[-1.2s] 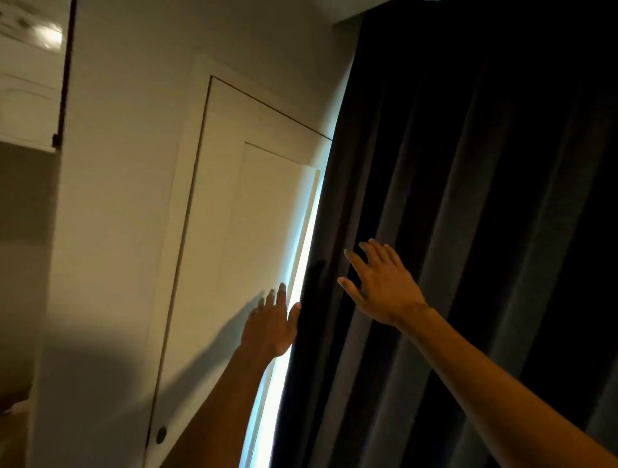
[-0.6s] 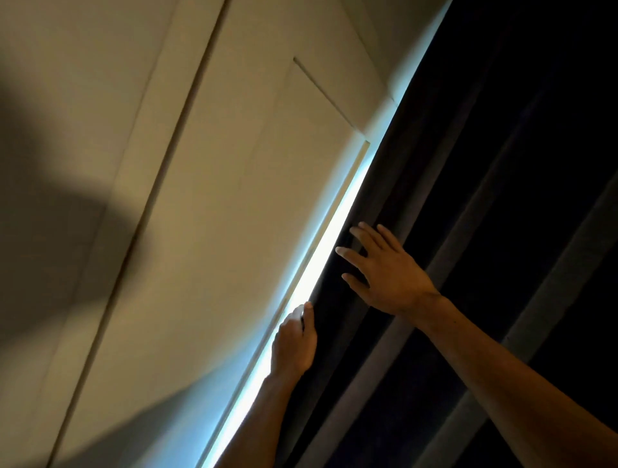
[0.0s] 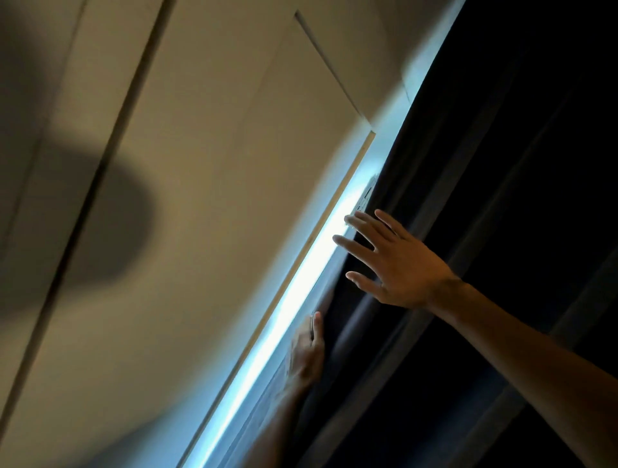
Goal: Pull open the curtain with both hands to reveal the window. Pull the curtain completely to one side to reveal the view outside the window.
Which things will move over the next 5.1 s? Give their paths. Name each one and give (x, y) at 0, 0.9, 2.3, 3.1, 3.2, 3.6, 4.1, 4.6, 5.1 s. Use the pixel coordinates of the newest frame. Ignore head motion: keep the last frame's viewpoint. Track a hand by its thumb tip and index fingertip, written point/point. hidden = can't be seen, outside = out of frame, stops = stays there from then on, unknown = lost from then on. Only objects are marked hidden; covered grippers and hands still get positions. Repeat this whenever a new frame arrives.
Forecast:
dark gray curtain: (492, 256) (467, 266) (550, 343) outside outside outside hidden hidden hidden
left hand: (320, 309)/(329, 326) (309, 345)/(298, 321) outside/(398, 424) outside outside unknown
right hand: (348, 272)/(339, 234) (337, 291)/(339, 267) (471, 389)/(487, 341) outside outside unknown

